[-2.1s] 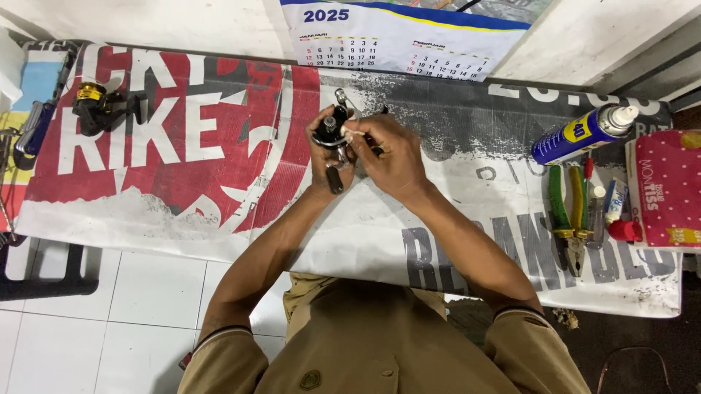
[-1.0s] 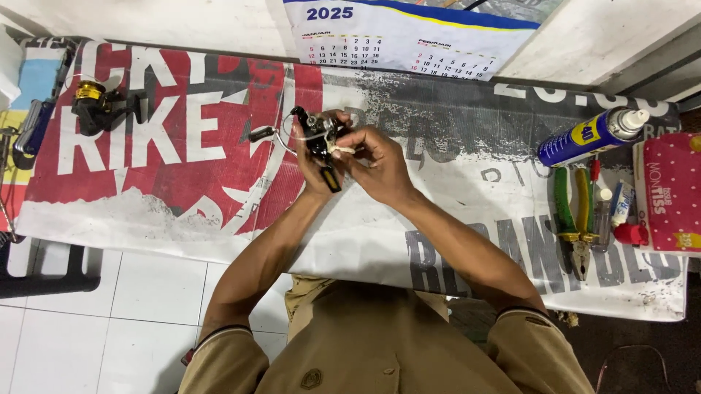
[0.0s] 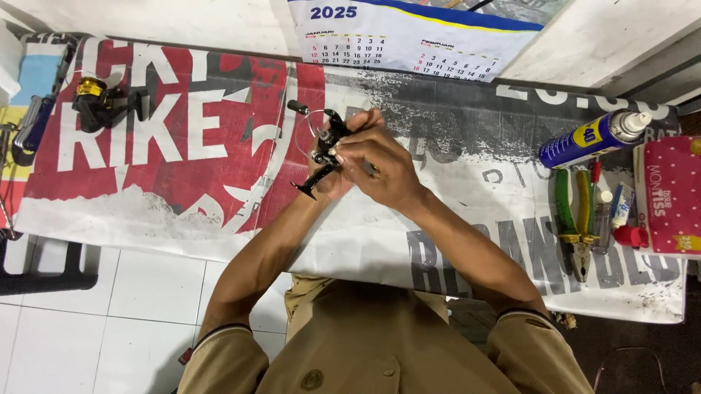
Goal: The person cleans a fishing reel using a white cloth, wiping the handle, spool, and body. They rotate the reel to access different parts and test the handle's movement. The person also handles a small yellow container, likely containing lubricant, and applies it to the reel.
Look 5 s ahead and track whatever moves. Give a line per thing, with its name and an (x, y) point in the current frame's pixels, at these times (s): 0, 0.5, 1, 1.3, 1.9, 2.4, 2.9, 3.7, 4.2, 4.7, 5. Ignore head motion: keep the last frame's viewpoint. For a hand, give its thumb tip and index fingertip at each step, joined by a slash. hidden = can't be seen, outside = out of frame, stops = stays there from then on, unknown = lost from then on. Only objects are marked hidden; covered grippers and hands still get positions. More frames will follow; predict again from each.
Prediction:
black spinning fishing reel: (331, 139) (319, 137) (321, 135) (322, 137) (336, 119) (357, 110) (364, 103) (376, 125) (381, 137) (387, 140) (385, 141)
small white cloth: (337, 155) (368, 138) (368, 158) (367, 161) (382, 145) hidden hidden hidden hidden hidden hidden
left hand: (334, 154)/(351, 116) (316, 172)/(340, 99) (319, 159)/(343, 103) (320, 141)/(343, 114) (315, 102)/(351, 104) (333, 99)/(344, 98) (298, 99)/(325, 78) (317, 105)/(317, 132) (325, 122)/(327, 153) (336, 152)/(334, 178) (330, 158)/(332, 192)
right hand: (345, 156)/(341, 151) (376, 130)/(360, 127) (336, 151)/(336, 136) (336, 151)/(338, 140) (353, 129)/(356, 122) (386, 111)/(369, 117) (385, 119)/(372, 137) (397, 154)/(382, 176) (379, 184)/(380, 210) (382, 202)/(382, 214) (378, 194)/(377, 210)

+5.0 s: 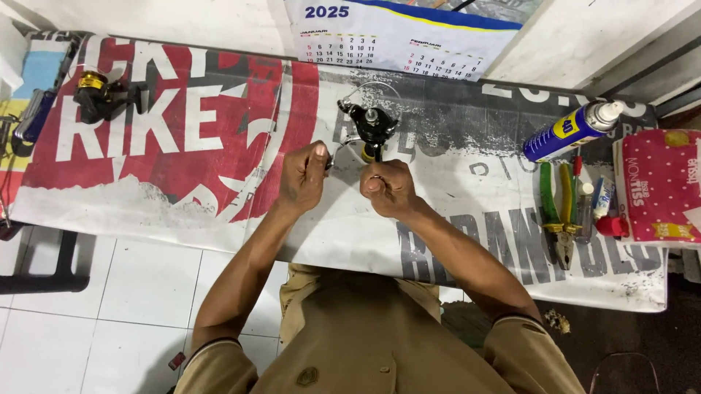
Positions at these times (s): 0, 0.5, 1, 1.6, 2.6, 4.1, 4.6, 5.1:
black spinning fishing reel: (372, 128) (370, 133) (358, 142) (359, 147) (365, 139) (387, 133) (387, 131) (376, 146)
left hand: (320, 144)/(322, 178) (311, 148)/(308, 183) (295, 132)/(305, 161) (349, 148)/(358, 148) (309, 146)/(309, 124) (330, 143)/(330, 170) (335, 158)/(332, 184) (324, 106)/(328, 134)
right hand: (366, 179)/(366, 196) (363, 191)/(365, 203) (369, 201)/(353, 199) (407, 193)/(383, 213) (388, 180)/(374, 202) (390, 186)/(378, 204) (394, 175)/(379, 195) (373, 203)/(368, 217)

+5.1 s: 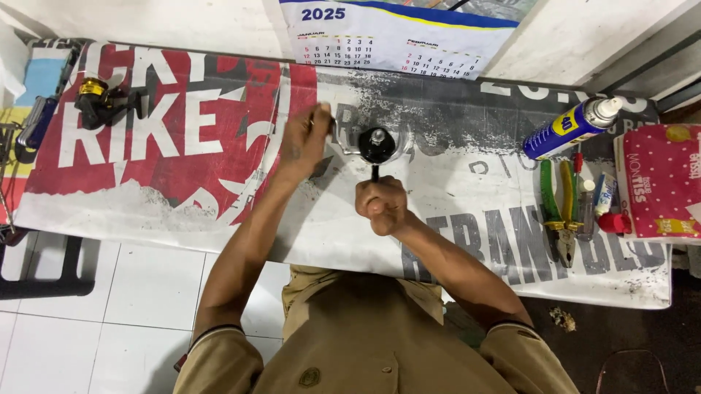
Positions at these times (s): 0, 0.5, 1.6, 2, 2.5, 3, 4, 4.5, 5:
black spinning fishing reel: (376, 146) (380, 133) (359, 149) (358, 151) (363, 145) (376, 134) (380, 130) (377, 135) (378, 137)
left hand: (323, 107)/(328, 135) (333, 163)/(322, 191) (299, 123)/(309, 149) (300, 120)/(311, 150) (302, 118)/(314, 150) (325, 132)/(326, 166) (326, 150)/(327, 171) (325, 120)/(326, 135) (330, 126)/(332, 142)
right hand: (373, 202)/(369, 216) (400, 193)/(379, 206) (364, 202)/(372, 214) (364, 200)/(369, 218) (366, 193)/(368, 213) (378, 177)/(375, 201) (409, 157)/(385, 189) (402, 164)/(385, 196) (386, 172)/(378, 199)

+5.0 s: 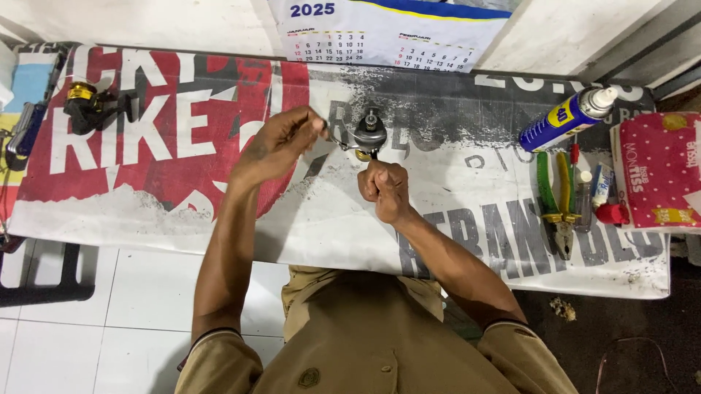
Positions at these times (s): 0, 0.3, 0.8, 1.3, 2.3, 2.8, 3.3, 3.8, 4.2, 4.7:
black spinning fishing reel: (370, 134) (371, 132) (375, 133) (366, 139) (368, 134) (368, 134) (366, 127) (386, 109) (364, 125) (383, 117)
left hand: (321, 124)/(324, 140) (318, 142)/(321, 160) (338, 155)/(334, 175) (315, 116)/(319, 142) (317, 110)/(325, 134) (322, 116)/(318, 134) (335, 139)/(324, 140) (329, 134)/(330, 152) (310, 101)/(315, 125) (333, 131)/(330, 158)
right hand: (380, 168)/(374, 195) (383, 169)/(375, 198) (387, 165)/(378, 193) (379, 173)/(372, 201) (379, 172)/(373, 198) (380, 172)/(369, 199) (383, 159)/(370, 190) (404, 143)/(383, 175) (376, 164)/(368, 191) (382, 148)/(371, 178)

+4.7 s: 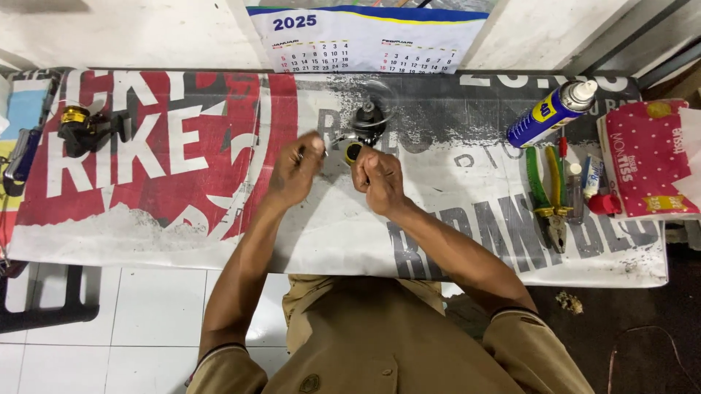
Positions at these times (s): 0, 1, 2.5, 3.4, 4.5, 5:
black spinning fishing reel: (369, 123) (398, 102) (380, 112) (359, 129) (363, 117) (362, 105)
left hand: (321, 139)/(320, 166) (389, 175)/(361, 177) (349, 239)/(338, 236) (354, 220)/(346, 151) (330, 160)/(342, 145) (326, 135)/(335, 146)
right hand: (370, 153)/(361, 183) (473, 108)/(449, 145) (442, 130)/(412, 161) (427, 146)/(393, 183) (383, 160)/(376, 186) (369, 148)/(363, 175)

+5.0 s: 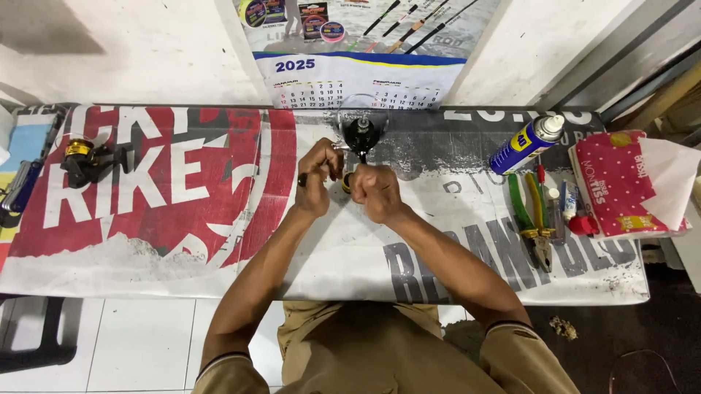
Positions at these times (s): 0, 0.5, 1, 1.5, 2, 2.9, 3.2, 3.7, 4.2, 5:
black spinning fishing reel: (360, 136) (357, 100) (374, 97) (386, 80) (371, 87) (380, 87) (371, 90) (363, 99) (335, 102) (329, 117)
left hand: (328, 163)/(335, 174) (294, 71)/(332, 121) (324, 71)/(330, 105) (349, 118)/(335, 143) (337, 113)/(325, 142) (320, 106)/(308, 135) (341, 114)/(337, 147) (304, 95)/(323, 96) (337, 103)/(348, 75) (289, 85)/(343, 102)
right hand: (368, 174)/(362, 200) (339, 155)/(344, 172) (374, 161)/(361, 177) (426, 118)/(392, 149) (408, 125)/(379, 157) (445, 109)/(413, 140) (420, 111)/(392, 149) (415, 156)/(380, 183) (347, 171)/(321, 156) (345, 124)/(342, 106)

